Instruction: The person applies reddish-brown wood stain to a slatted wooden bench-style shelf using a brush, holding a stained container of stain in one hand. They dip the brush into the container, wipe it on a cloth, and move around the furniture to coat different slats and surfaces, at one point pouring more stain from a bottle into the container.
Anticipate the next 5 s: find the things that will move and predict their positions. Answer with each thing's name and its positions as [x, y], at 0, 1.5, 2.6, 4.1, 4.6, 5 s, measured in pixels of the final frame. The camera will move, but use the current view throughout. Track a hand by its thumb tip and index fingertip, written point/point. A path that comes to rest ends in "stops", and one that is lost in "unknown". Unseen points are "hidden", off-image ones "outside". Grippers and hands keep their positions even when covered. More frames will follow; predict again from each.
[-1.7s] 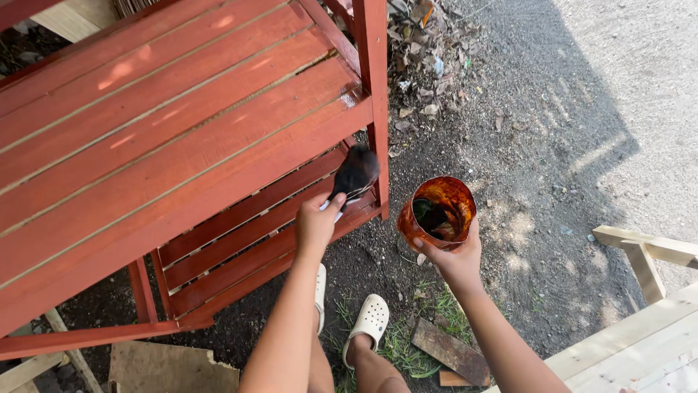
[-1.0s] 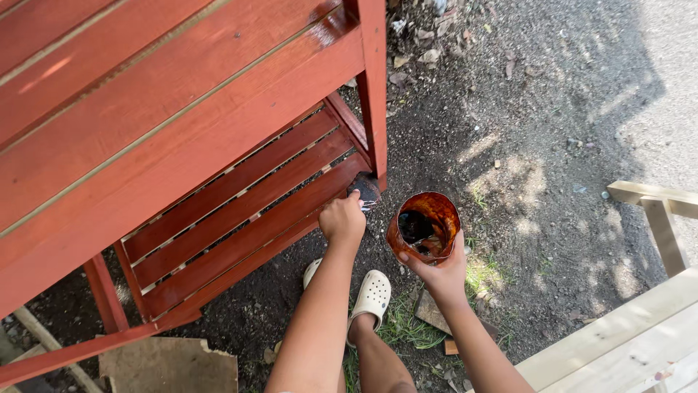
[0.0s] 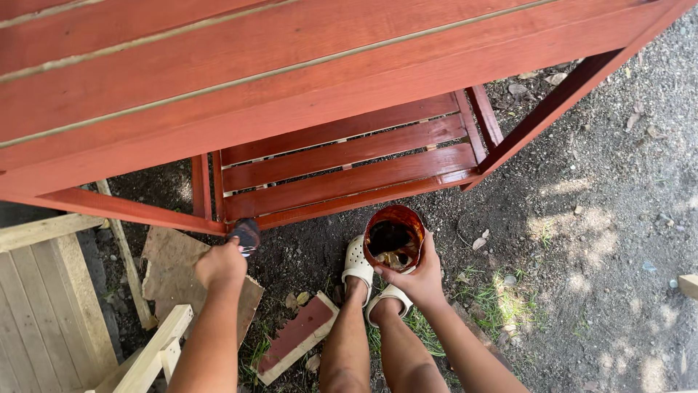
paintbrush with yellow-and-grey handle and white wrap: [243, 242] [240, 266] [62, 199] outside [256, 21] outside
stain-coated cut plastic container: [394, 239] [320, 221] [390, 168] [541, 101] [682, 71] outside
left hand: [236, 240]/[233, 254] [259, 278]/[242, 281] [115, 242]/[81, 230] outside [283, 31]/[260, 32] outside
right hand: [377, 268]/[404, 225] [320, 263]/[327, 194] [391, 236]/[391, 131] [500, 173]/[554, 72] [631, 150]/[690, 42] outside

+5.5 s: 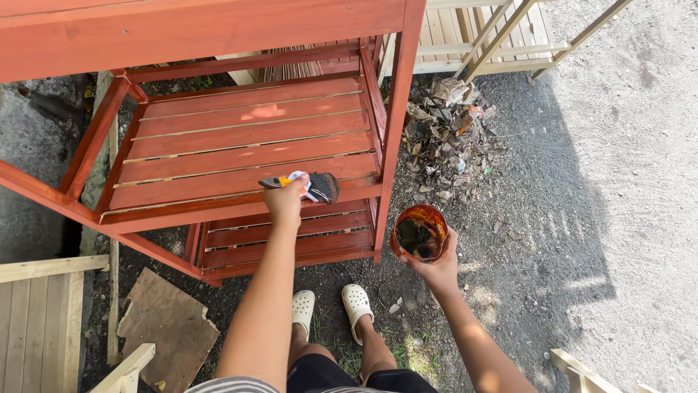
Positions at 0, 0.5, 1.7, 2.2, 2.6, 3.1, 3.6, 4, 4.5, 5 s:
paintbrush with yellow-and-grey handle and white wrap: [302, 184] [349, 175] [206, 205] [297, 189] [125, 217] [262, 200] [334, 167] [344, 202] [385, 225] [383, 220]
stain-coated cut plastic container: [420, 234] [405, 226] [327, 227] [360, 224] [326, 230] [353, 243] [388, 228] [379, 216] [385, 224] [380, 213]
left hand: [307, 172]/[301, 173] [359, 170]/[351, 172] [207, 206]/[210, 201] [306, 192]/[308, 188] [135, 223]/[128, 211] [271, 201]/[266, 188] [343, 156]/[328, 149] [349, 217]/[350, 196] [380, 230]/[394, 212] [385, 226]/[386, 211]
right hand: [402, 258]/[433, 224] [388, 254]/[419, 218] [308, 255]/[343, 214] [341, 251]/[373, 217] [311, 258]/[342, 217] [335, 270]/[368, 231] [373, 257]/[403, 213] [362, 243]/[391, 193] [362, 256]/[387, 199] [367, 247]/[387, 196]

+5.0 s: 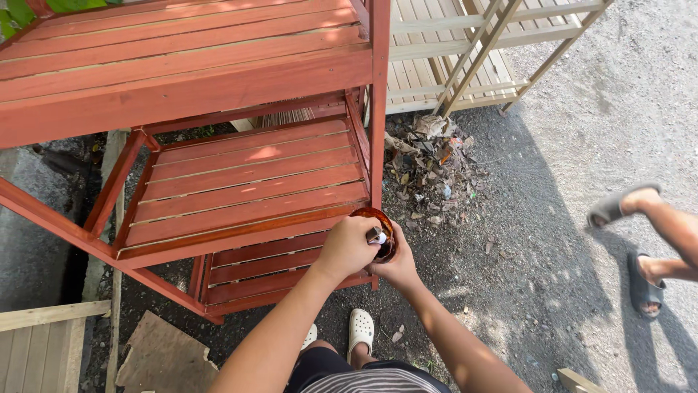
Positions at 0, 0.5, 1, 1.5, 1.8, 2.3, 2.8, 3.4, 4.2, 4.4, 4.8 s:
paintbrush with yellow-and-grey handle and white wrap: [377, 237] [293, 203] [255, 171] [232, 148] [236, 139] [180, 150] [224, 139] [259, 129] [207, 155] [167, 159] [202, 156]
stain-coated cut plastic container: [375, 234] [345, 209] [320, 181] [327, 175] [312, 172] [292, 171] [317, 169] [313, 173] [276, 168] stops
left hand: [379, 242]/[379, 229] [304, 205]/[296, 196] [255, 169]/[259, 162] [240, 139]/[234, 138] [245, 134]/[236, 132] [190, 147]/[179, 147] [225, 143]/[225, 135] [265, 133]/[254, 131] [201, 157]/[201, 152] [166, 160]/[164, 152] [194, 157]/[196, 152]
right hand: [365, 265]/[380, 218] [329, 233]/[354, 194] [304, 202]/[334, 175] [314, 195]/[341, 167] [300, 191]/[323, 162] [284, 190]/[301, 156] [306, 188]/[326, 157] [301, 192]/[324, 162] [267, 187]/[284, 154] stops

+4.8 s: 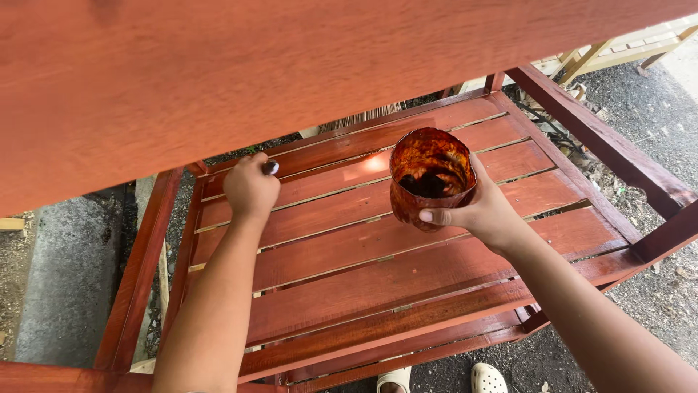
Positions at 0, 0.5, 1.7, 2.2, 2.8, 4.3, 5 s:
paintbrush with yellow-and-grey handle and white wrap: [269, 167] [249, 151] [359, 109] [437, 91] [459, 95] [380, 142] [210, 183]
stain-coated cut plastic container: [432, 178] [499, 185] [556, 191] [543, 193] [552, 196] [515, 171] [434, 201]
left hand: [259, 170]/[261, 161] [254, 158]/[247, 147] [382, 105]/[364, 101] [452, 84]/[433, 80] [472, 93]/[455, 91] [369, 101]/[359, 97] [201, 167]/[185, 165]
right hand: [424, 217]/[435, 150] [489, 228]/[506, 159] [549, 237]/[564, 159] [535, 236]/[557, 169] [544, 240]/[557, 170] [503, 214]/[517, 149] [434, 250]/[440, 173]

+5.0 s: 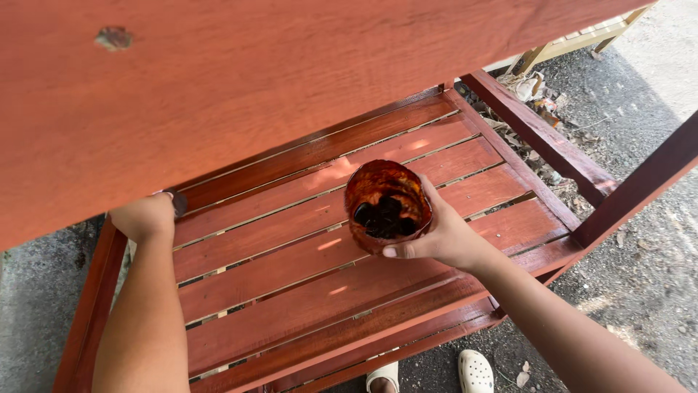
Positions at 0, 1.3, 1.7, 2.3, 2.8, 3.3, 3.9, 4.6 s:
paintbrush with yellow-and-grey handle and white wrap: [172, 202] [461, 252] [253, 216] [201, 213] [359, 158] [194, 203] [242, 215] [175, 221]
stain-coated cut plastic container: [388, 206] [436, 229] [415, 195] [423, 195] [443, 176] [403, 187] [404, 199] [406, 194]
left hand: [162, 187]/[144, 187] [456, 260]/[459, 238] [272, 204]/[251, 197] [214, 211]/[196, 215] [351, 165]/[352, 155] [203, 202]/[196, 209] [233, 219]/[230, 214] [171, 217]/[168, 206]
right hand: [390, 255]/[394, 178] [444, 295]/[410, 207] [423, 244]/[414, 164] [423, 241]/[424, 166] [438, 225]/[449, 149] [400, 233]/[411, 157] [399, 246]/[408, 172] [406, 241]/[414, 166]

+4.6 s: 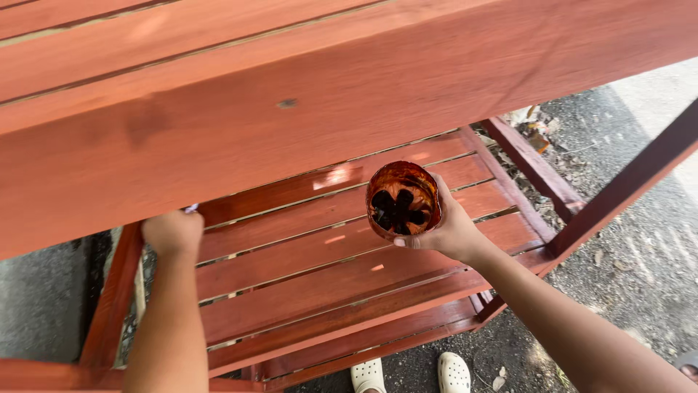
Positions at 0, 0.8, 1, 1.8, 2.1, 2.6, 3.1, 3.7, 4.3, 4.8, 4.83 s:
paintbrush with yellow-and-grey handle and white wrap: [190, 209] [447, 124] [416, 129] [362, 150] [443, 129] [296, 173] hidden hidden [200, 205] [354, 145] [369, 140]
stain-coated cut plastic container: [404, 201] [497, 218] [498, 226] [489, 224] [489, 234] [485, 221] [493, 223] [491, 226] [483, 214] [504, 247] [505, 248]
left hand: [187, 204]/[185, 194] [448, 131]/[444, 128] [427, 132]/[414, 132] [373, 157]/[364, 146] [456, 135]/[440, 124] [306, 164]/[289, 153] [455, 103]/[446, 95] [453, 104]/[448, 100] [215, 198]/[200, 204] [367, 151]/[356, 148] [380, 146]/[369, 143]
right hand: [400, 241]/[412, 177] [483, 258]/[509, 192] [487, 266]/[510, 195] [479, 266]/[505, 193] [477, 276]/[508, 205] [474, 263]/[499, 193] [482, 260]/[508, 199] [475, 258]/[512, 201] [468, 253]/[497, 192] [503, 293]/[526, 214] [501, 293]/[525, 214]

